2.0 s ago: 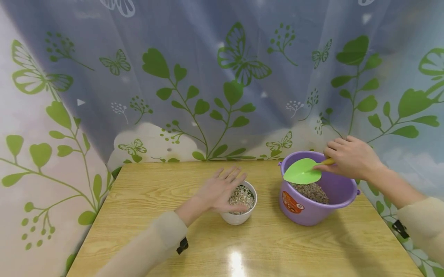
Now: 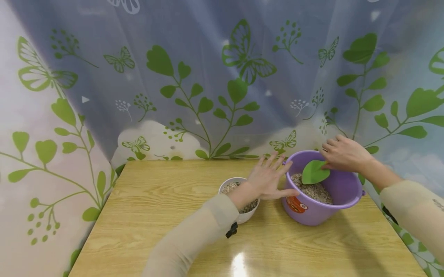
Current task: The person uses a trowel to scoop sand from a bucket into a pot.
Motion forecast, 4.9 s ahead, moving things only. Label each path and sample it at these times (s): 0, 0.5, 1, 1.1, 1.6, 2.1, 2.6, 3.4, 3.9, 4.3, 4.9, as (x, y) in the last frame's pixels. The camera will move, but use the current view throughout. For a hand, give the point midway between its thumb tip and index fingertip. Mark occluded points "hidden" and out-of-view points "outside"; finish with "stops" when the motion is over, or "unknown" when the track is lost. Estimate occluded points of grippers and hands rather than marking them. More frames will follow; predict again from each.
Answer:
green trowel with yellow handle: (318, 171) (317, 167) (318, 165) (317, 167) (313, 173) (313, 178) (312, 181) (310, 185) stops
right hand: (319, 162) (318, 158) (318, 157) (317, 159) (312, 166) (314, 171) (310, 174) (308, 178) stops

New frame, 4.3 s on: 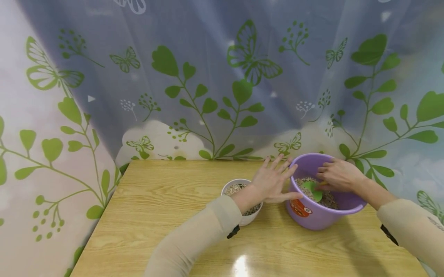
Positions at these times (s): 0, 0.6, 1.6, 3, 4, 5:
green trowel with yellow handle: (314, 189) (314, 189) (315, 188) (319, 184) (320, 181) (321, 180)
right hand: (314, 183) (314, 183) (318, 184) (328, 181) (331, 178) (331, 178)

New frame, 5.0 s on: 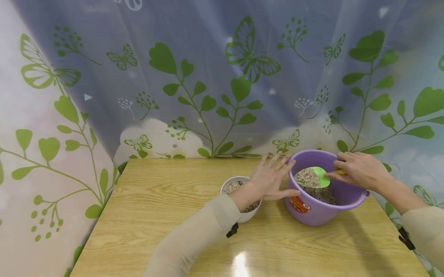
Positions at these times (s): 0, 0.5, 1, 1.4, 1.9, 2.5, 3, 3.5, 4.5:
green trowel with yellow handle: (319, 177) (321, 176) (322, 175) (320, 174) (308, 173) (293, 175) (280, 178) (273, 178) (269, 179)
left hand: (294, 174) (285, 175) (272, 176) unknown
right hand: (329, 174) (332, 174) (332, 175) (330, 174) (319, 172) (304, 172) (288, 172) (282, 171) (278, 170)

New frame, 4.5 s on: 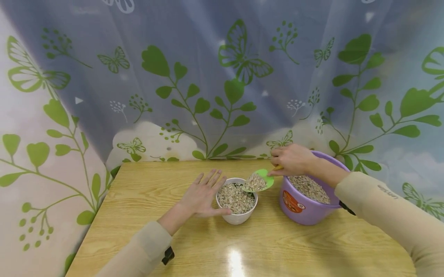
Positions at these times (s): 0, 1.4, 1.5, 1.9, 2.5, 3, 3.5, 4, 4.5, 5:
green trowel with yellow handle: (264, 180) (257, 179) (257, 179) (261, 179) (262, 177) (262, 176) (261, 174) (262, 174) (267, 174) (274, 175)
right hand: (272, 171) (266, 170) (266, 170) (268, 169) (268, 167) (268, 166) (267, 164) (268, 164) (274, 165) (283, 167)

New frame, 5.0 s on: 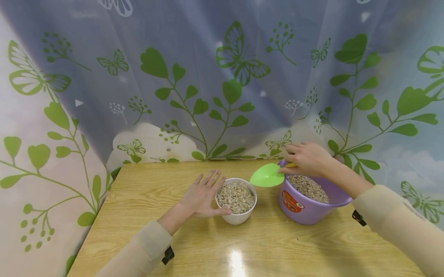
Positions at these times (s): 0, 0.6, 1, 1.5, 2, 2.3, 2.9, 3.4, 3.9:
green trowel with yellow handle: (273, 175) (287, 174) (300, 173) (314, 169) (321, 166) (320, 167) (317, 171) (314, 173) (315, 169)
left hand: (228, 190) (240, 190) (255, 187) (272, 186) unknown
right hand: (282, 167) (300, 171) (313, 172) (326, 168) (329, 165) (327, 164) (323, 163) (317, 163) (315, 159)

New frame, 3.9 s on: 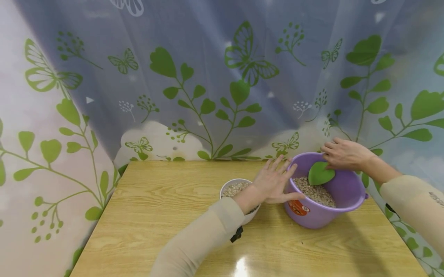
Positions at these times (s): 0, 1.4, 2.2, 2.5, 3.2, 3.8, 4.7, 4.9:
green trowel with yellow handle: (323, 172) (317, 183) (316, 188) (317, 189) stops
right hand: (322, 162) (317, 174) (316, 179) (317, 180) (315, 184) stops

